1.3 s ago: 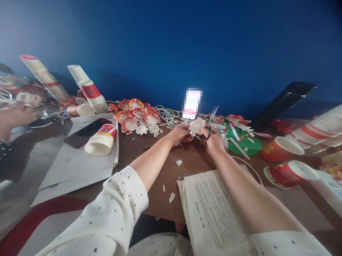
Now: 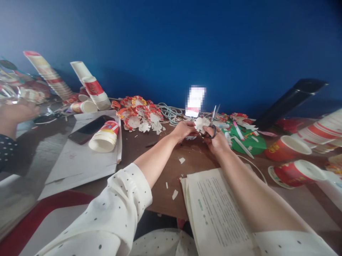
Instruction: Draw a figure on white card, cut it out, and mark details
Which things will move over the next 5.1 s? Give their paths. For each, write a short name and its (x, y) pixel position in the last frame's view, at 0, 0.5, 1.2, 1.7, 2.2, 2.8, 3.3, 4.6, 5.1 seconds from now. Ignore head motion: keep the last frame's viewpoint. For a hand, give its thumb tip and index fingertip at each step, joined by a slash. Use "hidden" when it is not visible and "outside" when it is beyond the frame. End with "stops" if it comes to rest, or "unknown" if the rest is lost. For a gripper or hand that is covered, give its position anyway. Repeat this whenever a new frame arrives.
black-handled scissors: (212, 124) (212, 125) (217, 125) (214, 125) (210, 127) (202, 134) stops
white paper flower cutout: (201, 124) (201, 126) (203, 127) (200, 123) (197, 126) (195, 121) stops
left hand: (202, 130)/(198, 128) (200, 129)/(199, 130) (190, 119)/(190, 123) (199, 125)/(194, 126) (201, 128)/(197, 127) (195, 119)/(195, 116) (199, 119)/(196, 118) stops
right hand: (202, 126)/(206, 128) (202, 126)/(205, 125) (206, 124)/(210, 120) (202, 125)/(206, 122) (199, 127)/(202, 122) (192, 135)/(192, 131) (192, 132)/(194, 133) (196, 129)/(199, 137) (195, 129)/(200, 138)

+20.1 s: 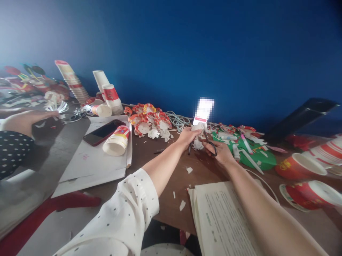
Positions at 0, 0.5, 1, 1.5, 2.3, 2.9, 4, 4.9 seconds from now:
right hand: (202, 141)/(199, 143) (201, 142)/(199, 143) (201, 143)/(199, 143) (201, 143)/(199, 142) (201, 144)/(200, 144) (201, 142)/(200, 142) (201, 142)/(200, 144) (202, 142)/(209, 152)

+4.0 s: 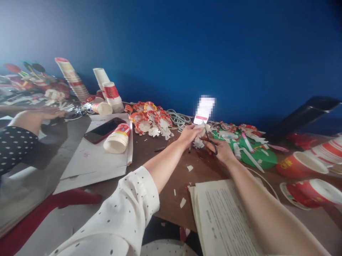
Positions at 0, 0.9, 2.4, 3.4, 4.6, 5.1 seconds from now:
right hand: (202, 140)/(201, 142) (203, 140)/(210, 150) (202, 140)/(209, 150) (202, 139)/(207, 149) stops

